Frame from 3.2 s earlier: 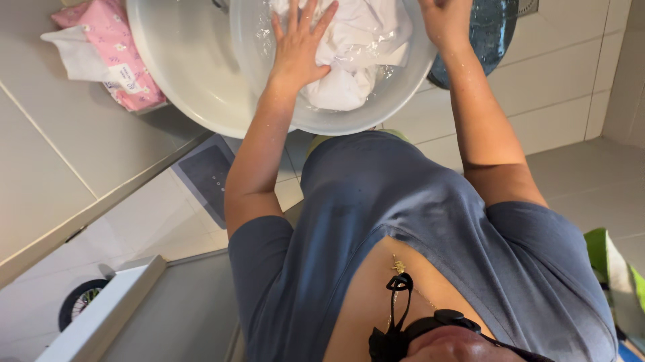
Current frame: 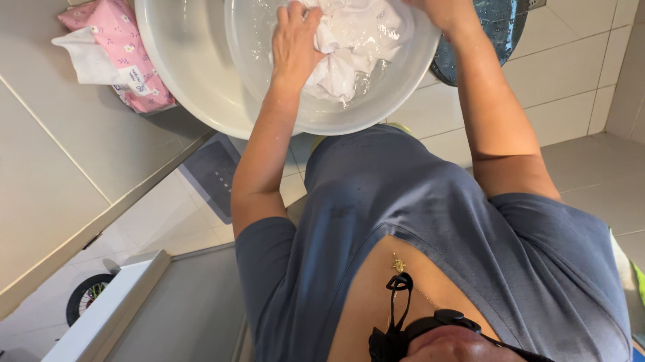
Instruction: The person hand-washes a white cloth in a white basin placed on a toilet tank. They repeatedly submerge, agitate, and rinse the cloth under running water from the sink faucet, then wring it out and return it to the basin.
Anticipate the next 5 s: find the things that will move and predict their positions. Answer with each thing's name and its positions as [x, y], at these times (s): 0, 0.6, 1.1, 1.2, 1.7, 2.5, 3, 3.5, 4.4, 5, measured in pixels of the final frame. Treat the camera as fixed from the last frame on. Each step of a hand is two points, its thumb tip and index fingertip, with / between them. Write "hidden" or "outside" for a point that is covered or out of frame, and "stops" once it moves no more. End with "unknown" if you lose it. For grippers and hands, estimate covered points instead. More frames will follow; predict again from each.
white cloth: [351, 42] [345, 47] [339, 47] [339, 46] [326, 38] [314, 37] [332, 43] [345, 40] [341, 38] [366, 36]
translucent white plastic basin: [333, 36] [324, 36] [318, 37] [318, 36] [324, 32] [317, 36] [320, 34] [331, 34] [321, 35] [334, 39]
left hand: [326, 52]/[318, 15] [324, 49]/[303, 1] [319, 52]/[332, 9] [306, 41]/[329, 7] [306, 49]/[299, 13] [365, 46]/outside [281, 14]/outside [335, 45]/[280, 21] [337, 35]/outside [364, 49]/[324, 5]
right hand: outside [401, 18]/[405, 15] [399, 20]/[401, 21] [400, 18]/[401, 19] [404, 14]/[404, 18] [399, 17]/[405, 11] [406, 12]/outside [421, 14]/outside [409, 13]/outside [427, 21]/outside

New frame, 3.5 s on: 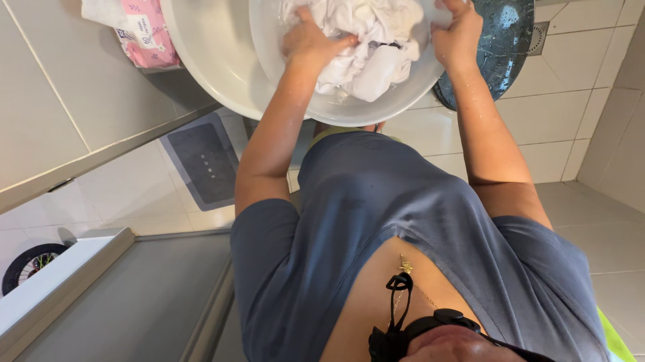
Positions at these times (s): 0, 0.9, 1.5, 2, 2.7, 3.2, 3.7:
white cloth: [361, 42] [370, 31] [382, 42] [386, 35] [345, 40] [351, 46] hidden
left hand: [351, 45]/[300, 14] [366, 28]/outside [378, 54]/[345, 6] [372, 25]/outside [371, 70]/outside [367, 54]/outside unknown
right hand: [437, 28]/[440, 3] [426, 25]/outside [442, 34]/outside [434, 28]/[431, 1] [435, 30]/outside [431, 26]/[431, 7] [428, 22]/[433, 9]

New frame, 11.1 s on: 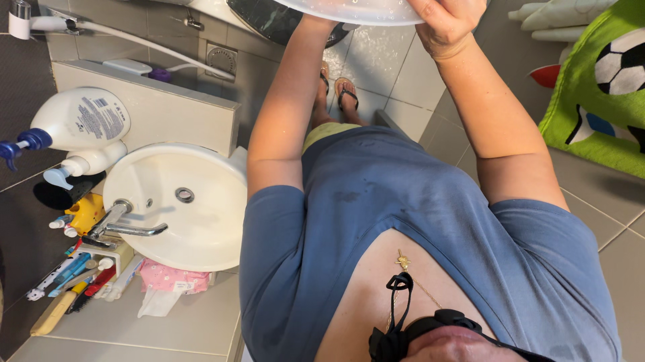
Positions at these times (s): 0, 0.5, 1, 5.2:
white cloth: hidden hidden [350, 20] [306, 103]
translucent white plastic basin: hidden hidden [331, 22] [283, 116]

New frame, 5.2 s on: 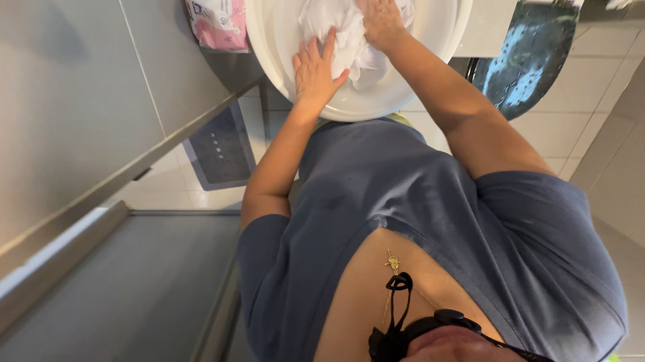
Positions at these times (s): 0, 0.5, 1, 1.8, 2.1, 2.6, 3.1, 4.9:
white cloth: [351, 38] [343, 47] [339, 45] [331, 42] [338, 37] [329, 32] [334, 52] [345, 49]
left hand: [347, 71]/[331, 32] [308, 67]/[304, 38] [352, 52]/outside [345, 34]/outside [335, 53]/[318, 36] [314, 52]/[314, 35] [326, 75]/[314, 45] [330, 61]/[307, 10]

